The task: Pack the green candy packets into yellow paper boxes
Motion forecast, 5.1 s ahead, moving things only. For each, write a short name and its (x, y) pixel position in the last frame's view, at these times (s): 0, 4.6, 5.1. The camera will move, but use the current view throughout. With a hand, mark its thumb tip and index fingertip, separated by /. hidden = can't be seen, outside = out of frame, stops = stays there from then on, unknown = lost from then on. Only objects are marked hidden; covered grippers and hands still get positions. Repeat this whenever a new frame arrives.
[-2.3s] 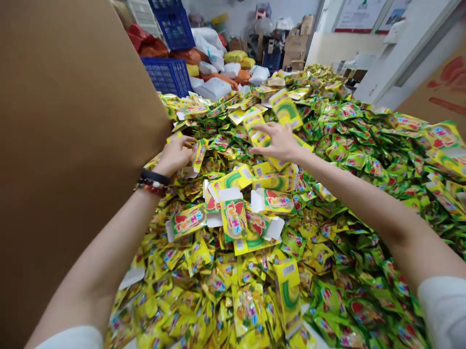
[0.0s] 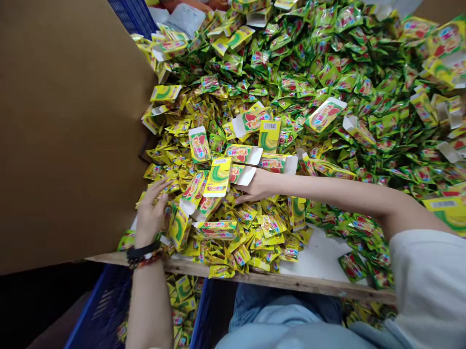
bunch of yellow paper boxes: hidden outside (233, 112)
left hand: (168, 193)/(173, 182) outside (213, 17)/(222, 25)

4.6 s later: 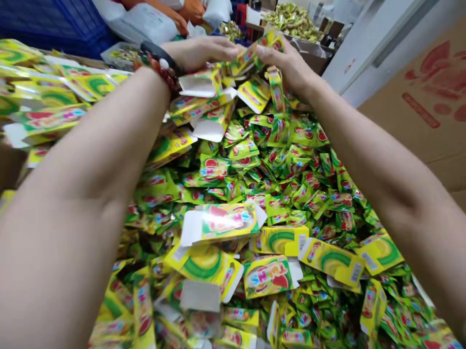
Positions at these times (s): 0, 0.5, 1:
bunch of yellow paper boxes: (244, 73) (185, 218) (182, 287)
left hand: (240, 53)/(234, 62) (73, 238)/(121, 217) (87, 131)/(72, 111)

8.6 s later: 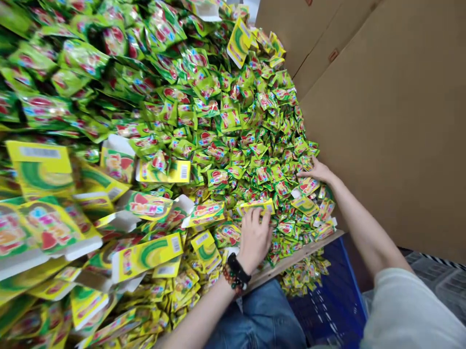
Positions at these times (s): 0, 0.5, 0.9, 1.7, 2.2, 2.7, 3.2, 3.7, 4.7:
yellow paper box: (256, 207) (263, 207) (319, 182) (309, 192) hidden hidden hidden hidden hidden
yellow paper box: (308, 184) (336, 190) (321, 213) (330, 224) hidden hidden hidden hidden hidden
yellow paper box: hidden hidden hidden hidden (256, 246) (256, 246) (256, 246) (260, 240) (233, 274)
yellow paper box: (205, 213) (205, 213) (205, 213) (205, 213) (205, 213) (205, 213) (167, 210) (179, 203) hidden
left hand: (269, 228)/(273, 215) (265, 216)/(264, 200) (328, 192)/(313, 180) (319, 208)/(306, 174) outside outside (141, 307)/(47, 335) (191, 293)/(197, 271) (232, 283)/(233, 270)
right hand: (298, 174)/(309, 157) (326, 194)/(327, 185) (305, 218)/(326, 203) (291, 229)/(316, 193) (60, 296)/outside (183, 253)/(175, 226) (181, 229)/(167, 221) (256, 248)/(269, 227) (241, 266)/(242, 253)

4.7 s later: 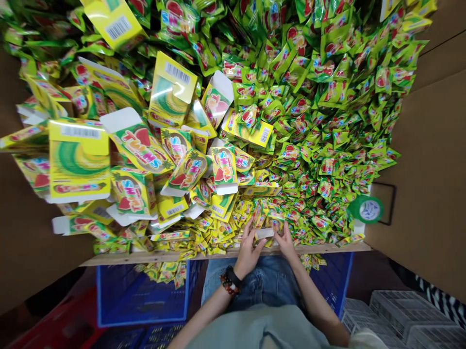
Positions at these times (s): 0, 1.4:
left hand: (265, 239)/(265, 229) (122, 245)/(69, 235)
right hand: (272, 229)/(272, 219) (259, 218)/(261, 202)

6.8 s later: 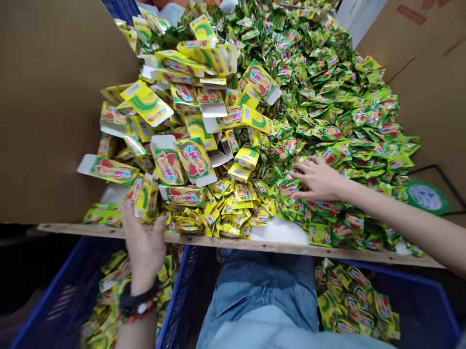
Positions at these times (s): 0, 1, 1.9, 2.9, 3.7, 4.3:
yellow paper box: hidden hidden (268, 233) (279, 211) (293, 237) (291, 240)
green candy packet: hidden (311, 221) (285, 227) (326, 208) hidden hidden
right hand: (289, 197)/(285, 173) (301, 218)/(300, 217) (278, 236)/(277, 222) (326, 208)/(326, 202) (299, 242)/(286, 233) (293, 247)/(287, 229)

